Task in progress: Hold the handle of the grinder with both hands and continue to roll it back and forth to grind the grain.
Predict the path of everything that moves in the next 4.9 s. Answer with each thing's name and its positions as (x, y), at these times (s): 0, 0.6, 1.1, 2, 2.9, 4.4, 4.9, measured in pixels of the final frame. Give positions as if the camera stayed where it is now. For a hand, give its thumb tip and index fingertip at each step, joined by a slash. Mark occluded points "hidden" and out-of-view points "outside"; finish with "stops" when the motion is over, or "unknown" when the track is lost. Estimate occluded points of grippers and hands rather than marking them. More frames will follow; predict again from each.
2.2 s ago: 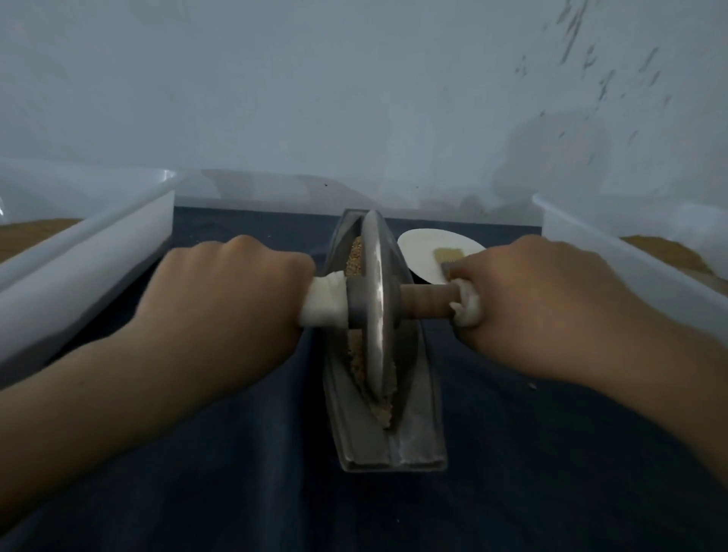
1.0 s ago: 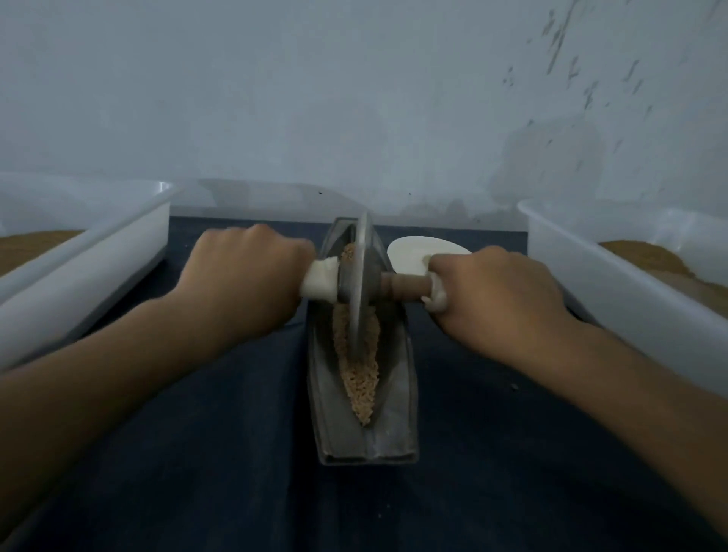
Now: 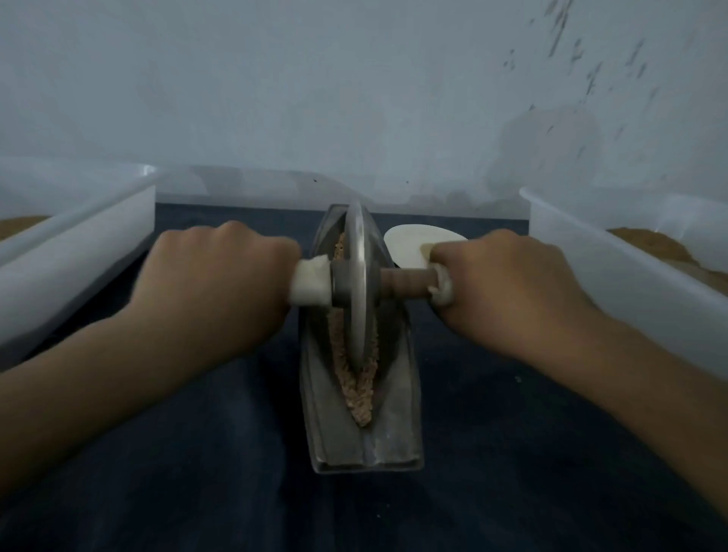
metal grinding wheel with wooden handle: (361, 283) (368, 297) (358, 253) (352, 248) (351, 283) (356, 303) (363, 301)
left hand: (263, 288)/(261, 276) (250, 295)/(250, 280) (292, 243)/(288, 242) (276, 253)/(271, 256) (253, 316)/(259, 294) (251, 319)/(244, 306) (230, 316)/(225, 307)
right hand: (431, 275)/(449, 277) (444, 296)/(457, 303) (419, 262)/(431, 260) (421, 257)/(430, 250) (443, 304)/(451, 292) (459, 315)/(475, 302) (459, 301)/(469, 292)

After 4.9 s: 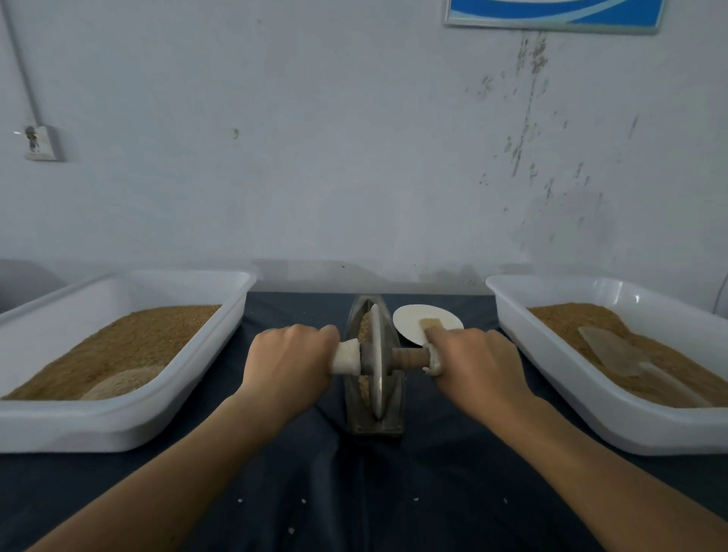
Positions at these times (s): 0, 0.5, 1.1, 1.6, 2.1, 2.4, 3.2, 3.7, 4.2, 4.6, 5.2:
metal grinding wheel with wooden handle: (378, 359) (378, 356) (374, 355) (376, 337) (373, 325) (375, 321) (370, 320) (376, 343) (372, 320) (369, 337) (370, 337)
left hand: (310, 367)/(312, 361) (315, 360)/(314, 358) (316, 363)/(317, 359) (324, 340)/(323, 339) (325, 327)/(323, 327) (327, 321)/(326, 322) (328, 323)/(324, 323) (318, 345)/(324, 342) (326, 322)/(324, 324) (322, 346)/(321, 344) (316, 346)/(317, 346)
right hand: (431, 358)/(435, 353) (436, 352)/(442, 354) (433, 357)/(434, 353) (428, 344)/(430, 340) (419, 328)/(425, 324) (419, 324)/(423, 320) (412, 320)/(420, 318) (431, 352)/(433, 350) (416, 319)/(421, 318) (420, 342)/(424, 334) (421, 343)/(423, 336)

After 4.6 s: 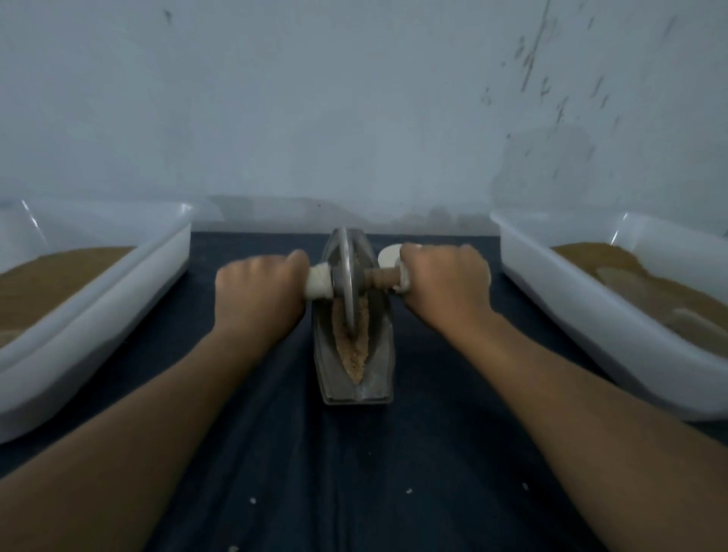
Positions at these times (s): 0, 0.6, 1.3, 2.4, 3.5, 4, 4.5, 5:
metal grinding wheel with wooden handle: (347, 280) (349, 279) (350, 285) (353, 272) (350, 274) (346, 287) (348, 267) (360, 298)
left hand: (287, 292)/(284, 289) (279, 292)/(279, 291) (286, 299)/(281, 296) (288, 280)/(288, 276) (288, 284)/(281, 279) (285, 304)/(274, 294) (288, 272)/(280, 270) (276, 322)/(271, 311)
right hand: (411, 286)/(417, 275) (413, 286)/(416, 277) (414, 286)/(415, 279) (406, 285)/(414, 276) (410, 279)/(414, 274) (409, 286)/(423, 280) (405, 271)/(416, 270) (432, 330)/(424, 320)

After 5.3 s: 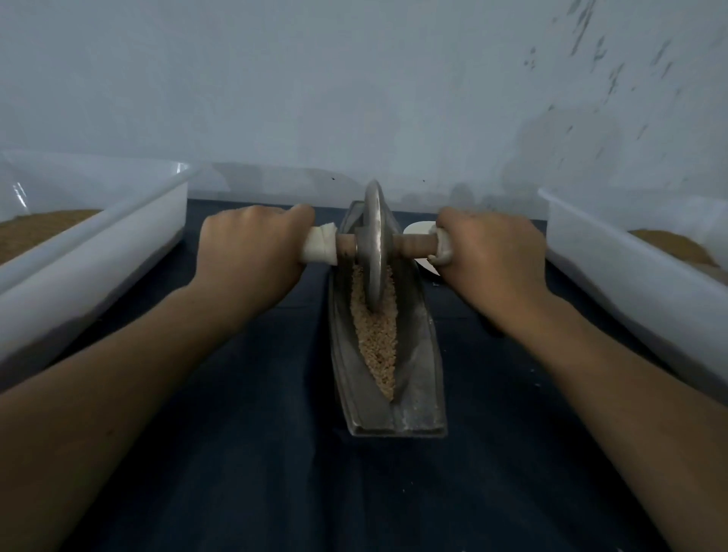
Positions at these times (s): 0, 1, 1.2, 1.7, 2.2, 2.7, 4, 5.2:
metal grinding wheel with wooden handle: (374, 245) (382, 232) (377, 264) (376, 230) (380, 232) (375, 290) (385, 292) (388, 288)
left hand: (294, 247)/(286, 244) (308, 226)/(302, 221) (290, 294)/(287, 284) (296, 237)/(290, 230) (305, 233)/(301, 227) (276, 308)/(269, 295) (294, 293)/(286, 285) (304, 283)/(288, 274)
right hand: (439, 252)/(451, 250) (442, 264)/(452, 260) (470, 306)/(485, 293) (447, 230)/(454, 231) (438, 241)/(449, 243) (470, 299)/(481, 295) (465, 296)/(478, 290) (464, 295)/(471, 280)

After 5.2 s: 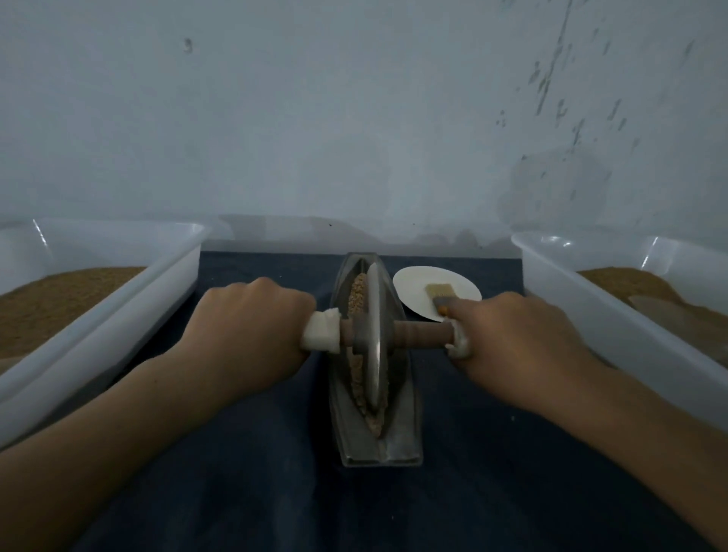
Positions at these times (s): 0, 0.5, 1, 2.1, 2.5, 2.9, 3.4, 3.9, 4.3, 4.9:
metal grinding wheel with wooden handle: (377, 335) (371, 282) (378, 336) (370, 303) (371, 301) (363, 315) (363, 332) (365, 278) (375, 338) (364, 314)
left hand: (304, 333)/(290, 326) (317, 280)/(308, 278) (312, 333)/(301, 325) (311, 302)/(306, 298) (317, 297)/(310, 293) (314, 319)/(309, 311) (297, 352)/(286, 336) (313, 283)/(312, 278) (284, 351)/(273, 335) (297, 318)/(287, 315)
right hand: (444, 338)/(449, 325) (429, 285)/(439, 292) (437, 338)/(450, 332) (423, 305)/(441, 303) (425, 310)/(438, 308) (430, 319)/(437, 315) (432, 336)/(445, 325) (409, 277)/(415, 280) (440, 343)/(459, 337) (429, 320)/(437, 314)

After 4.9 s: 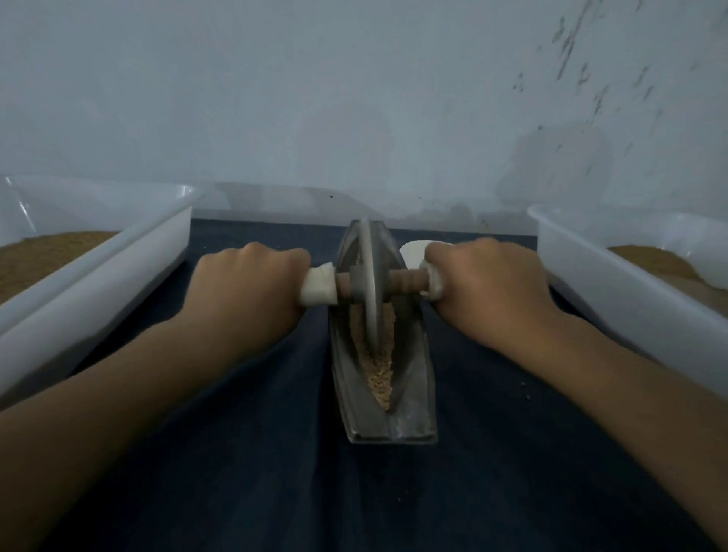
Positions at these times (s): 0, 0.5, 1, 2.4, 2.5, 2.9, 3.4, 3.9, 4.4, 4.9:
metal grinding wheel with wooden handle: (370, 285) (375, 247) (393, 303) (371, 261) (372, 252) (374, 257) (376, 257) (370, 254) (372, 259) (389, 311)
left hand: (296, 287)/(285, 284) (304, 244)/(302, 238) (290, 299)/(284, 285) (302, 260)/(301, 259) (298, 256)/(297, 253) (298, 261)/(297, 256) (310, 260)/(300, 254) (315, 257)/(304, 241) (310, 266)/(297, 266) (293, 322)/(277, 305)
right hand: (440, 294)/(450, 287) (426, 246)/(436, 247) (456, 310)/(457, 302) (427, 259)/(435, 257) (429, 254)/(437, 254) (435, 264)/(441, 261) (434, 264)/(442, 258) (422, 252)/(428, 234) (423, 261)/(430, 262) (464, 326)/(482, 318)

